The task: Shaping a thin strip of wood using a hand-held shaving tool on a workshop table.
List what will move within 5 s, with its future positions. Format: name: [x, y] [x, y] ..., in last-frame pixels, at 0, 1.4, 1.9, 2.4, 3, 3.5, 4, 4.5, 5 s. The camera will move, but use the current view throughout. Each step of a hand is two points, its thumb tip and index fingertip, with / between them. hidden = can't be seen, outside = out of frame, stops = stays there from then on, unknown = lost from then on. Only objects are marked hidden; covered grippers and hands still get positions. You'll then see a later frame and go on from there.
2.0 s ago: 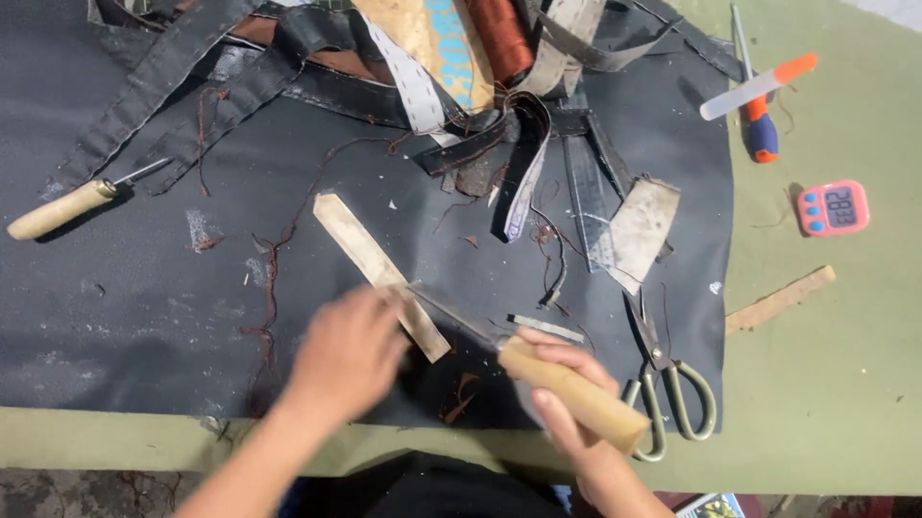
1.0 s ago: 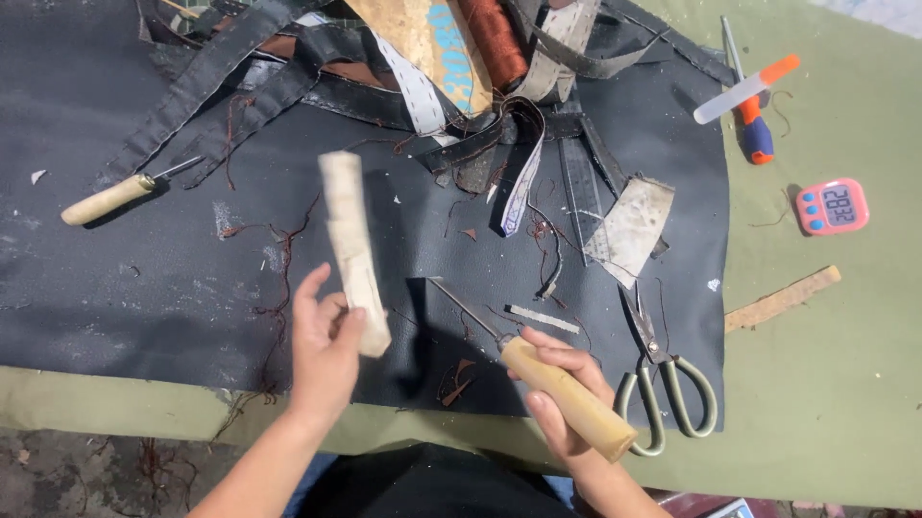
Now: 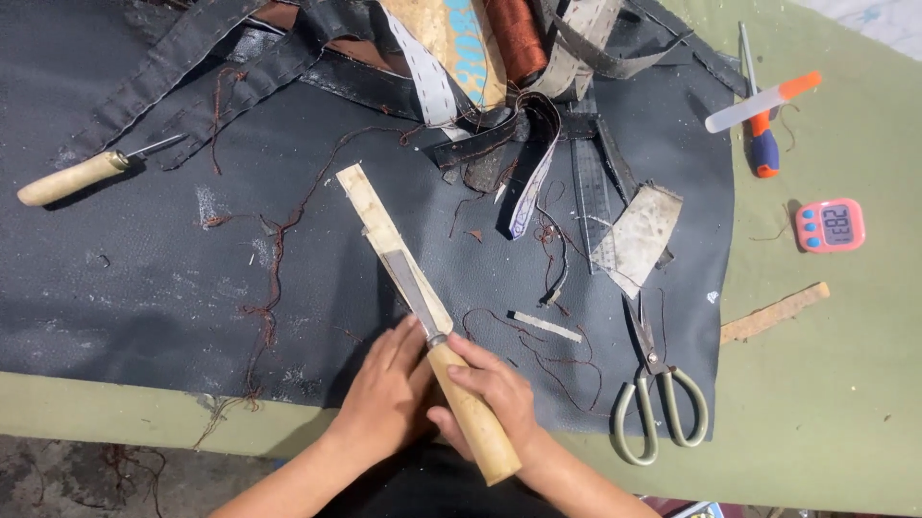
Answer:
wooden-handled flat chisel: [449, 366] [445, 377] [446, 376] [439, 372] [436, 375] [438, 379] [433, 368] [432, 355] [425, 343]
left hand: [427, 381]/[441, 342] [437, 371]/[426, 314] [435, 371]/[427, 312] [434, 374]/[426, 313] [438, 374]/[426, 312] [436, 372]/[421, 322] [433, 370]/[420, 324] [430, 375]/[424, 316] [428, 376]/[427, 314]
right hand: [431, 416]/[450, 373] [433, 420]/[437, 390] [428, 412]/[434, 383] [421, 406]/[427, 380] [425, 413]/[427, 388] [421, 410]/[424, 382] [416, 404]/[420, 373] [414, 385]/[418, 356] [405, 376]/[409, 346]

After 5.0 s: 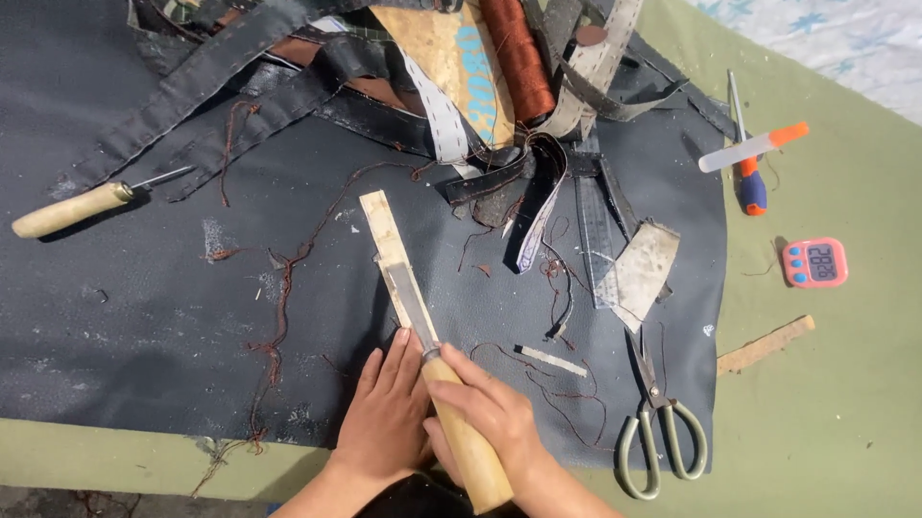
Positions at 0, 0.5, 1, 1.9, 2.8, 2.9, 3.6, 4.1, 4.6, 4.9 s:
wooden-handled flat chisel: [444, 386] [440, 378] [443, 377] [436, 343] [421, 307] [421, 306] [426, 330] [427, 333] [457, 409] [440, 438]
right hand: [424, 420]/[429, 390] [420, 414]/[427, 380] [424, 411]/[431, 379] [418, 379]/[426, 344] [410, 328]/[411, 311] [410, 336]/[411, 316] [420, 351]/[412, 332] [404, 347]/[408, 332] [461, 504]/[465, 425] outside/[444, 468]

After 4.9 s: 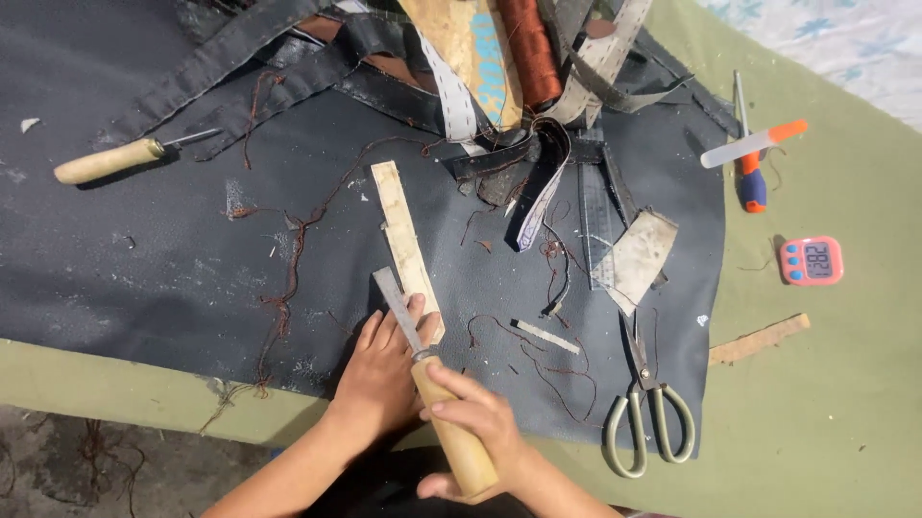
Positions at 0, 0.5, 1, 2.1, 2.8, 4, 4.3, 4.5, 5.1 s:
wooden-handled flat chisel: [432, 381] [439, 383] [454, 338] [448, 371] [454, 374] [446, 320] [421, 267] [432, 299] [429, 295]
right hand: [422, 491]/[434, 407] [422, 455]/[438, 413] [443, 391]/[451, 367] [434, 422]/[441, 394] [442, 420]/[452, 388] [432, 366]/[445, 337] [407, 311]/[417, 284] [416, 343]/[429, 311] [416, 336]/[424, 307]

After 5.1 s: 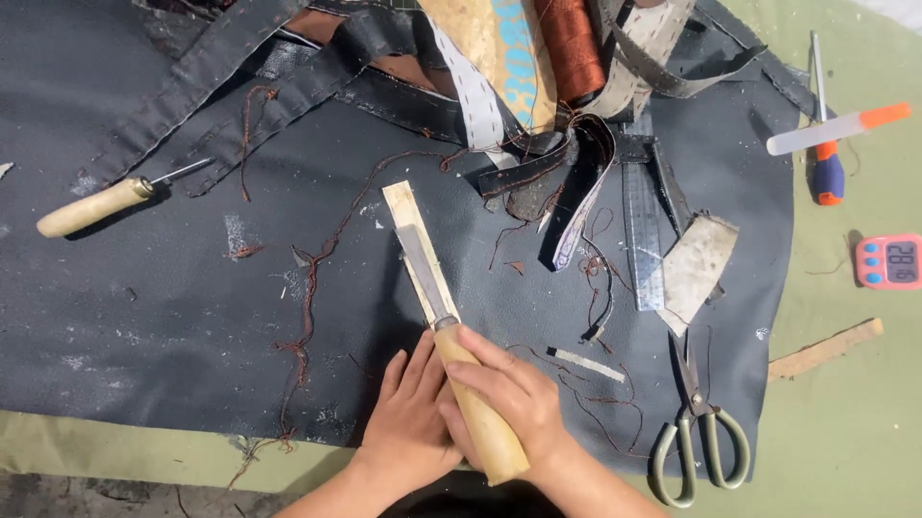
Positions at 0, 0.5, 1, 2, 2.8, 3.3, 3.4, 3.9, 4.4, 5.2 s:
thin pale wood strip: [425, 275] [428, 279] [426, 277] [425, 276] [425, 271] [427, 276] [427, 279] [428, 276] [429, 275] [420, 295]
wooden-handled flat chisel: [457, 353] [474, 394] [474, 380] [448, 316] [455, 348] [454, 333] [470, 356] [477, 384] [473, 310] [611, 443]
left hand: [475, 421]/[464, 348] [463, 421]/[465, 357] [470, 422]/[468, 354] [477, 418]/[464, 354] [472, 421]/[466, 352] [481, 420]/[468, 356] [477, 419]/[471, 351] [470, 428]/[472, 355] [482, 421]/[468, 357] [429, 368]/[434, 370]
right hand: [444, 402]/[452, 370] [455, 442]/[466, 408] [456, 434]/[469, 397] [435, 372]/[444, 339] [438, 402]/[451, 370] [445, 383]/[452, 355] [453, 408]/[466, 379] [455, 438]/[473, 406] [465, 365]/[477, 328] [632, 489]/[637, 445]

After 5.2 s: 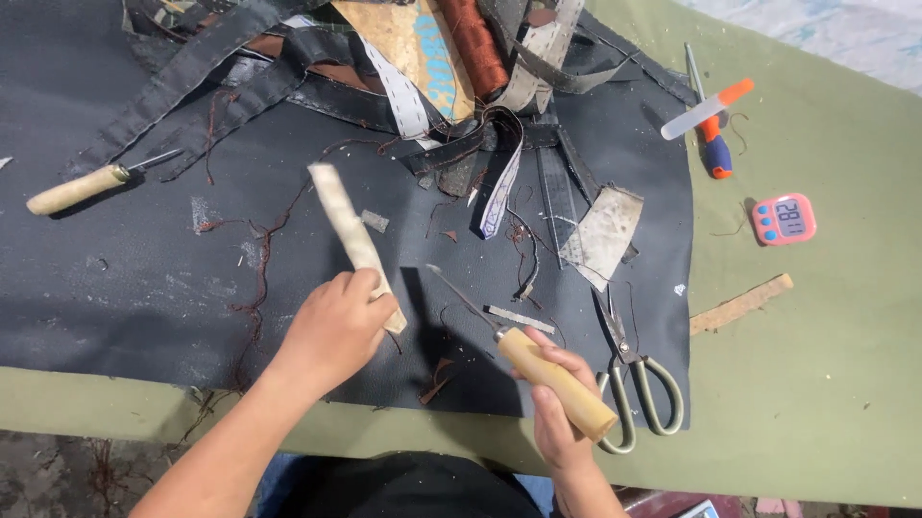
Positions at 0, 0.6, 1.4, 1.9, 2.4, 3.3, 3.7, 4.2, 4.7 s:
thin pale wood strip: [357, 249] [345, 244] [345, 236] [348, 227] [365, 240] [370, 236] [368, 228] stops
wooden-handled flat chisel: [520, 351] [432, 366] [410, 362] [406, 347] [398, 367] [397, 362] [391, 341] [392, 348] [379, 311]
left hand: [370, 315]/[373, 314] [427, 381]/[413, 322] [412, 350]/[412, 296] [404, 333]/[407, 296] [410, 357]/[406, 319] [413, 358]/[408, 310] [420, 355]/[408, 309] [419, 350]/[408, 308] [405, 347]/[409, 314]
right hand: [538, 386]/[542, 352] [435, 433]/[444, 378] [421, 447]/[406, 421] [407, 462]/[415, 426] [381, 472]/[393, 462] [389, 465]/[388, 451] [371, 450]/[375, 437] [372, 467]/[379, 443] [356, 424]/[367, 402]

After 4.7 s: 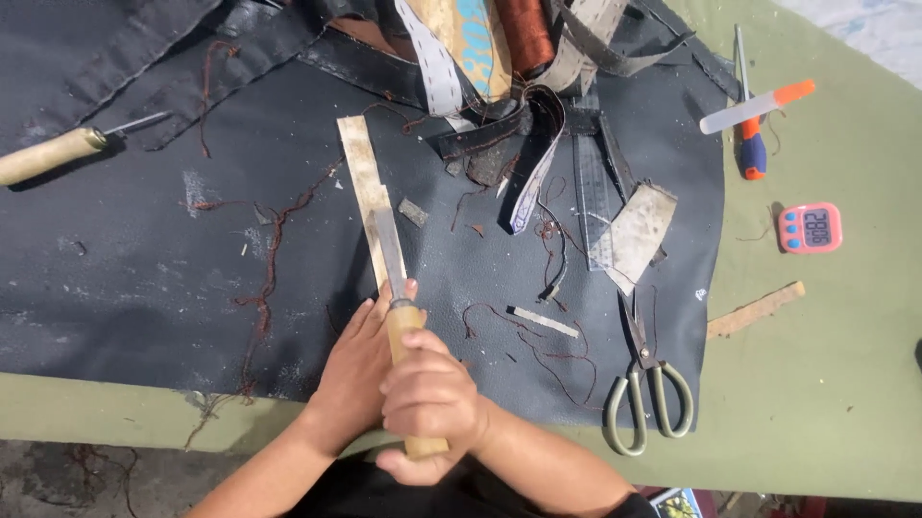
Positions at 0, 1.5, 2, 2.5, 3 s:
wooden-handled flat chisel: [406, 329] [396, 292] [395, 297] [386, 287] [386, 264]
right hand: [384, 463]/[393, 433] [386, 414]/[388, 392] [383, 425]/[388, 400] [371, 413]/[380, 391] [371, 384]/[374, 364]

